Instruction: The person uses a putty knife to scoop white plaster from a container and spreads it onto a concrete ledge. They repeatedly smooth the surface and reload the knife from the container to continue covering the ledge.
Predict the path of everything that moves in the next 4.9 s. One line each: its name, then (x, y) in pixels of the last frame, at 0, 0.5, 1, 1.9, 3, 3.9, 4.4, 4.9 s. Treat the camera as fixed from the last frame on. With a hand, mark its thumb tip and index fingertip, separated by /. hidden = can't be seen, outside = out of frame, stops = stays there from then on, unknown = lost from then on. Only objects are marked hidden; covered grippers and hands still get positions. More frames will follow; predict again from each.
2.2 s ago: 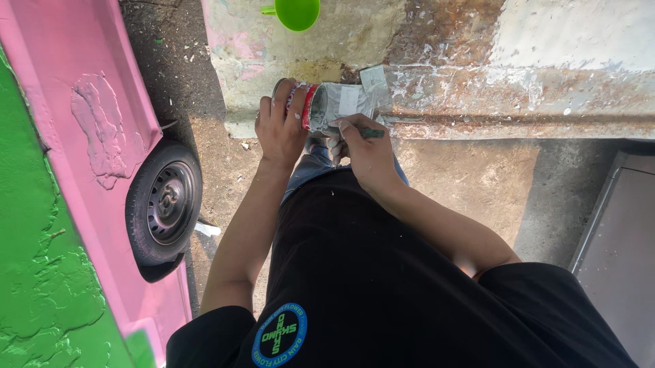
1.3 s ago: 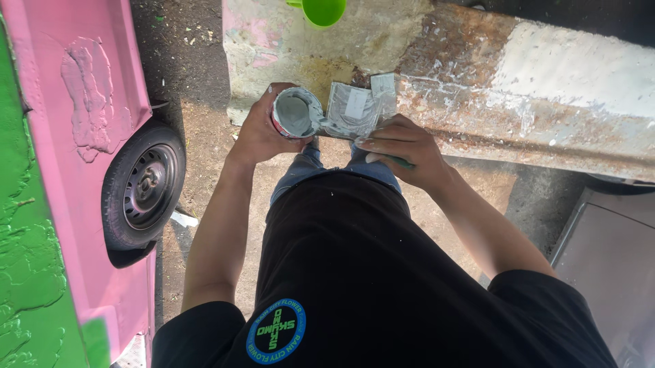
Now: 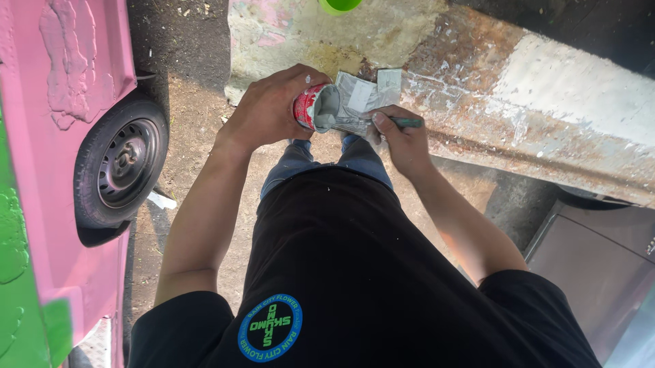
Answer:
red can of putty: (315, 107) (304, 98) (313, 102) (327, 106) (311, 94) (331, 105) (321, 90) (310, 84)
green-handled putty knife: (384, 121) (397, 122) (379, 129) (403, 122) (400, 117) (371, 118) (372, 108) (387, 111)
left hand: (311, 133)/(327, 81) (311, 127)/(294, 77) (317, 131)/(307, 83) (321, 127)/(324, 86) (313, 116)/(302, 73) (322, 121)/(331, 85) (318, 111)/(314, 67) (321, 105)/(301, 61)
right hand: (377, 116)/(368, 117) (388, 127)/(386, 124) (368, 134)/(369, 126) (396, 122)/(389, 116) (389, 112)/(386, 108) (357, 113)/(355, 110) (377, 104)/(365, 107) (382, 113)/(382, 109)

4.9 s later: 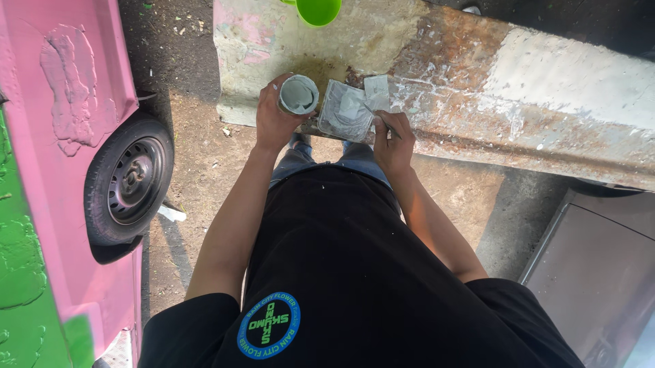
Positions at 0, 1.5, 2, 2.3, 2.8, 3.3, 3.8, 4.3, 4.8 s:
green-handled putty knife: (376, 117) (321, 90) stops
square mixing board: (346, 110) (346, 110) (345, 112) (353, 111) (360, 114) (439, 128) (520, 169) (538, 168) (563, 154)
small flat putty scraper: (377, 92) (377, 92) (369, 87) (369, 90) (397, 131) (485, 172) (545, 183) (597, 208) (580, 160)
left hand: (316, 112)/(293, 71) (291, 107)/(258, 97) (315, 100)/(294, 97) (314, 96)/(305, 97) (322, 97)/(327, 85) (377, 111)/(384, 95) (448, 151)/(448, 137) (459, 144)/(456, 133) (470, 141)/(474, 120)
right hand: (377, 116)/(376, 111) (356, 95)/(369, 81) (350, 85)/(354, 85) (351, 92)/(354, 91) (378, 135)/(379, 132) (440, 157)/(445, 162) (492, 160)/(496, 161) (486, 178)/(499, 179) (487, 147)/(497, 150)

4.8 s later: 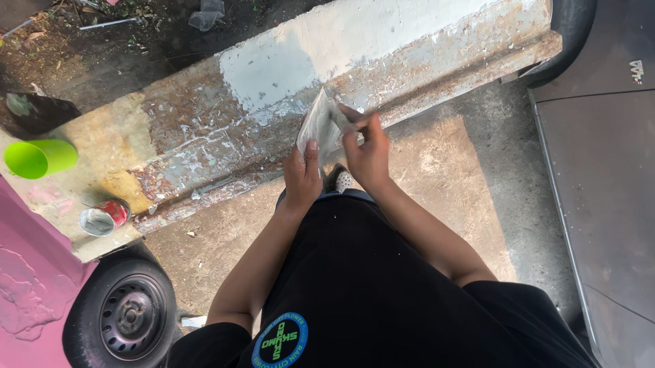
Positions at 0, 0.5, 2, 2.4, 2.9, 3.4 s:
square mixing board: (318, 127) (304, 126) (348, 95) (356, 103) (389, 101) (361, 123)
small flat putty scraper: (343, 120) (310, 130) (390, 88) (403, 119) (436, 95) (423, 103)
left hand: (312, 142)/(311, 120) (284, 125)/(298, 132) (346, 103)/(342, 90) (337, 92)/(340, 87) (369, 94)/(367, 93) (339, 127)/(332, 118)
right hand: (345, 131)/(354, 129) (322, 151)/(326, 149) (409, 81)/(415, 85) (424, 113)/(410, 114) (455, 86)/(443, 89) (434, 88)/(427, 90)

